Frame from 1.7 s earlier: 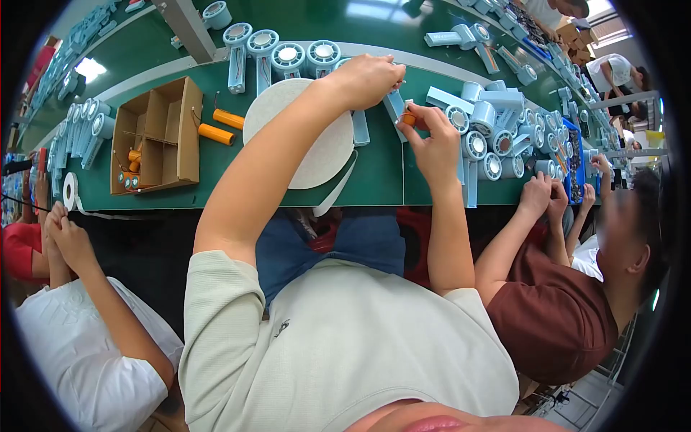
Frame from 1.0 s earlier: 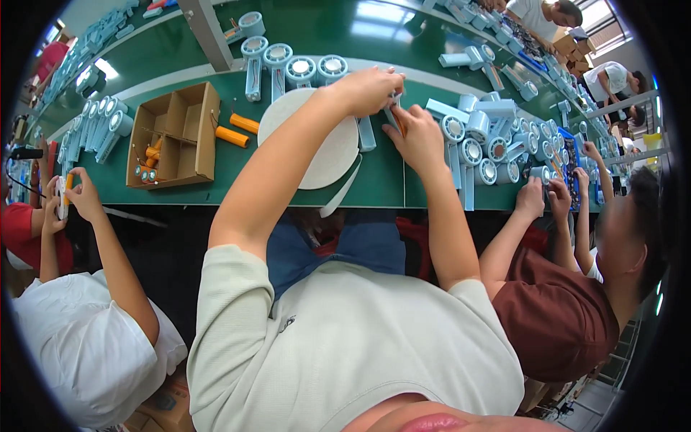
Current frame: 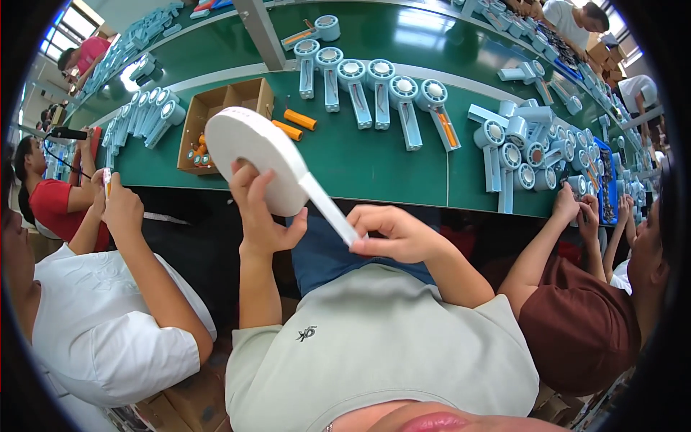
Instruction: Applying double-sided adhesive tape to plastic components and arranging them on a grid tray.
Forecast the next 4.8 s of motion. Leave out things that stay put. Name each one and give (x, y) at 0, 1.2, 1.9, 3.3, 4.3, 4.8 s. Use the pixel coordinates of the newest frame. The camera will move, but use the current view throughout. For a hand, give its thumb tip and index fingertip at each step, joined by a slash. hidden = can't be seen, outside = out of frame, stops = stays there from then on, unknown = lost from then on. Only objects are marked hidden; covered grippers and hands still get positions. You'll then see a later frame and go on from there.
large white tape roll: (257, 160) (294, 171) (316, 155) stops
orange battery with wires: (287, 130) (362, 169) (404, 158) (461, 128) (424, 129) (416, 128)
light blue fan housing: (406, 105) (406, 105) (406, 105) (417, 114) (405, 114) (403, 116)
left hand: (300, 209)/(273, 170) (331, 215)/(328, 190) (374, 192)/(360, 159) (402, 116)/(403, 114) (414, 96)/(412, 95) (416, 93)/(412, 91)
right hand: (356, 240)/(350, 241) (367, 188)/(363, 166) (382, 171)/(401, 149) (461, 138)/(478, 115) (419, 140)/(421, 122) (413, 134)/(419, 120)

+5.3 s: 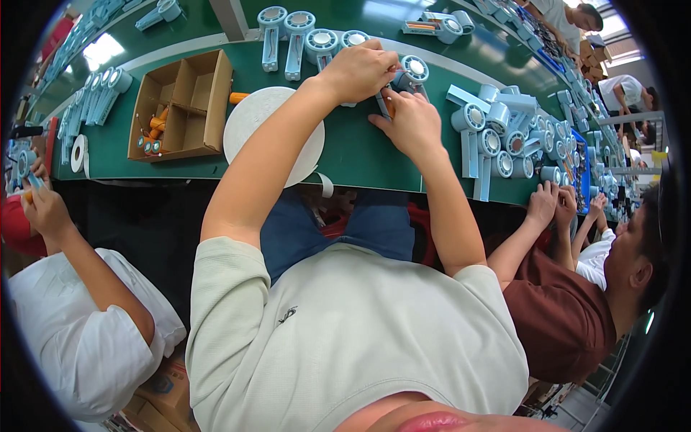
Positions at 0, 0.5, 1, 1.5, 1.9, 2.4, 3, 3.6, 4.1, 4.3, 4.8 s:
large white tape roll: (273, 137) (273, 137) (273, 137) (275, 139) (262, 146) (166, 165) (180, 183) (244, 165) (253, 159) (251, 153) (279, 170)
orange battery with wires: (421, 104) (421, 104) (424, 97) (429, 58) (433, 3) stops
orange battery with wires: (390, 107) (395, 116) (403, 108) (420, 91) (439, 73) (476, 39) stops
orange battery with wires: (240, 97) (240, 97) (240, 97) (240, 97) (240, 97) (240, 97) (264, 109) (338, 173) (326, 165) (330, 155) (512, 120)
light blue fan housing: (415, 78) (415, 78) (421, 79) (438, 25) (499, 41) stops
light blue fan housing: (383, 97) (396, 93) (407, 82) (416, 15) (487, 31) stops
left hand: (393, 70)/(392, 68) (369, 96)/(383, 100) (360, 92)/(392, 88) (281, 185)/(299, 151) (270, 200)/(284, 158) (223, 202)/(173, 161) (234, 219)/(182, 187) (286, 212)/(278, 177) (298, 204)/(293, 169) (304, 193)/(296, 155) (326, 200)/(310, 167)
right hand: (381, 122)/(387, 103) (381, 129)/(387, 113) (390, 116)/(399, 102) (411, 51)/(421, 41) (377, 11)/(380, 2) (297, 242)/(301, 241) (268, 120)/(272, 107) (321, 197)/(337, 172) (315, 192)/(334, 174) (317, 176)/(330, 158) (454, 122)/(466, 114)

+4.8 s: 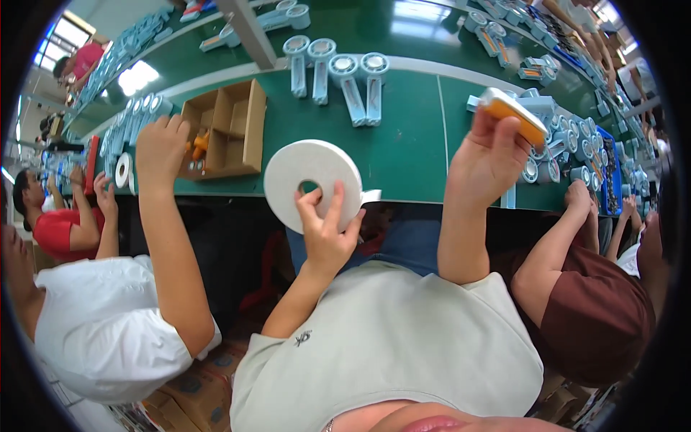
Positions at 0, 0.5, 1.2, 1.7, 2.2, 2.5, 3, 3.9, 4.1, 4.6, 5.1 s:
large white tape roll: (312, 187) (305, 160) (305, 160) (305, 160) (305, 160) (305, 160) (305, 160) (305, 160) (305, 160) (306, 164) (303, 187)
orange battery with wires: (515, 120) (400, 153) (466, 135) (445, 127) (417, 123) (411, 125) (407, 126) (406, 132) (433, 70) (451, 57) (466, 47)
light blue fan housing: (374, 82) (374, 82) (393, 116) (399, 114) (398, 112) (397, 110) (397, 110) (396, 109) (430, 49) (454, 29) (454, 29)
left hand: (358, 214)/(341, 184) (390, 147)/(390, 128) (379, 101)/(394, 99) (376, 106)/(383, 105) (390, 98)/(387, 97) (389, 99)/(386, 101) (388, 103)/(383, 105) (376, 119)/(399, 112) (364, 130)/(388, 110) (318, 213)/(323, 170) (322, 237)/(317, 194)
right hand: (465, 130)/(478, 120) (394, 174)/(396, 134) (457, 150)/(475, 121) (440, 138)/(455, 111) (415, 134)/(414, 110) (411, 137)/(409, 117) (396, 144)/(403, 123) (403, 134)/(411, 134) (426, 77)/(438, 81) (412, 36)/(415, 29) (400, 23)/(392, 18)

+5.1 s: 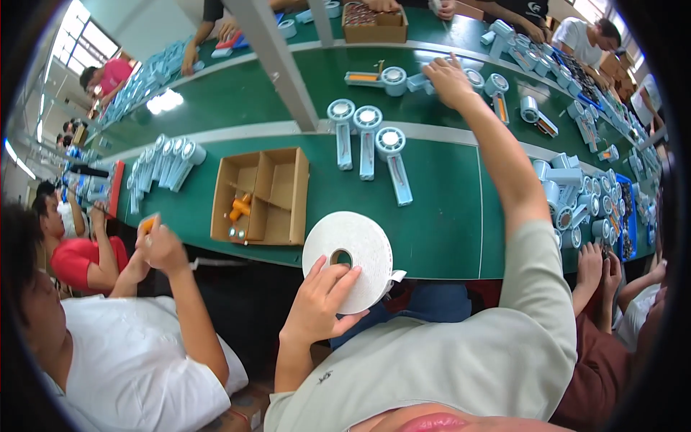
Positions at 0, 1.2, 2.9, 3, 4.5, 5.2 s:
large white tape roll: (347, 261) (372, 201) (363, 248) stops
light blue fan housing: (441, 86) hidden hidden hidden (439, 160) (439, 160)
light blue fan housing: (425, 79) hidden hidden hidden (463, 158) (463, 158)
cardboard box with dividers: (259, 198) (259, 198) (259, 198) (259, 198) (259, 198) (230, 147)
cardboard box of batteries: hidden hidden hidden hidden (315, 378) (288, 293)
brown cardboard box lid: hidden hidden hidden hidden (311, 384) (281, 299)
left hand: (361, 306)/(361, 268) (304, 407)/(295, 408) outside/(314, 424) outside/(312, 425) (308, 411)/(304, 394) (266, 339)/(263, 315)
right hand: (439, 81)/(431, 75) (393, 193)/(396, 165) (435, 228)/(439, 210) (431, 231)/(437, 213) (310, 363)/(308, 342) (257, 155)/(260, 157)

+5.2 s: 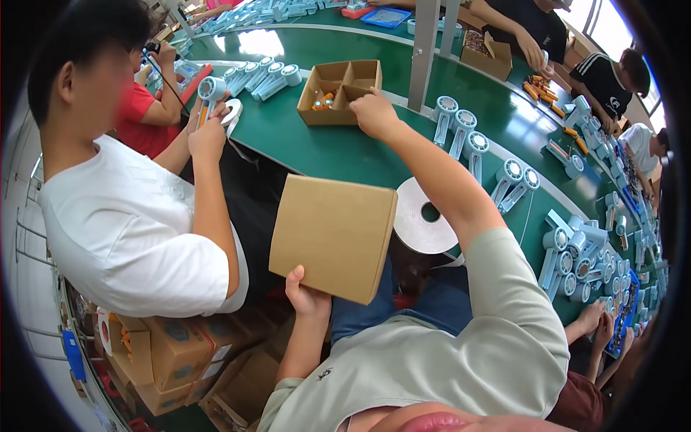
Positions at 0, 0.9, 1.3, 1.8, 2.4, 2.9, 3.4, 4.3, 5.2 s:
cardboard box of batteries: (333, 238) (367, 152) (369, 147) (372, 146) (379, 148) (367, 149) stops
brown cardboard box lid: (331, 235) (369, 139) (359, 81) (411, 71) (371, 74) (515, 77) (320, 333) hidden hidden
left hand: (298, 266)/(304, 244) (326, 164)/(334, 166) (363, 140)/(362, 120) (381, 136)/(360, 115) (390, 133)/(360, 105) (381, 120)/(349, 96) (274, 387)/(245, 382) (227, 383)/(221, 382) (414, 271)/(436, 243)
right hand: (359, 111)/(359, 114) (392, 170)/(388, 144) (418, 101)/(410, 82) (454, 90)/(457, 90) (415, 81)/(417, 76) (574, 106)/(594, 98) (432, 281)/(416, 262) (416, 272)/(417, 250) (477, 260)/(474, 256)

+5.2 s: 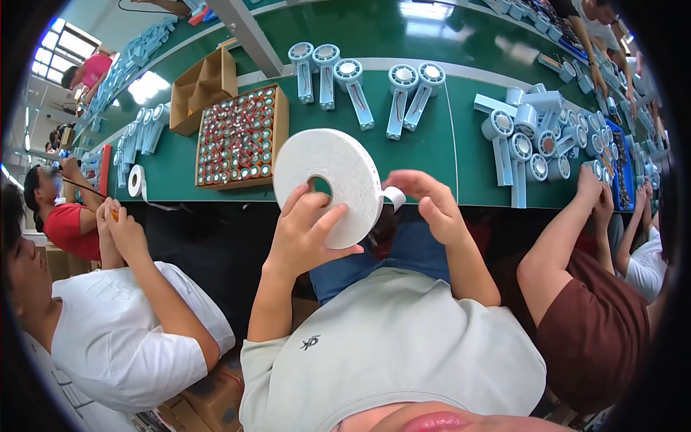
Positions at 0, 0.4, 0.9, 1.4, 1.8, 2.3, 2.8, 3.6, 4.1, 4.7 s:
large white tape roll: (326, 188) (232, 227) (230, 252) (241, 248) (251, 239) (275, 217) (289, 212) (334, 172) (345, 168) (345, 168)
orange battery with wires: hidden hidden (269, 150) (277, 118) (325, 140) (346, 210) (349, 209) (514, 139) (505, 152) (508, 178)
light blue fan housing: (425, 90) (425, 90) (425, 90) (425, 90) (425, 90) (425, 90) (425, 90) (425, 90) (422, 94) (444, 139)
left hand: (346, 237)/(344, 204) (285, 258)/(233, 230) (285, 273)/(229, 255) (292, 271)/(242, 249) (306, 268)/(256, 243) (323, 252)/(301, 229) (332, 247)/(326, 223) (375, 193)/(360, 161) (435, 83)/(441, 64) (434, 137)/(445, 134)
right hand: (402, 198)/(397, 195) (364, 289)/(364, 284) (260, 146)/(267, 138) (267, 106)/(284, 103) (320, 143)/(331, 135) (340, 227)/(346, 202) (341, 228)/(350, 204) (475, 137)/(490, 122) (508, 159)/(522, 136) (499, 187)/(525, 161)

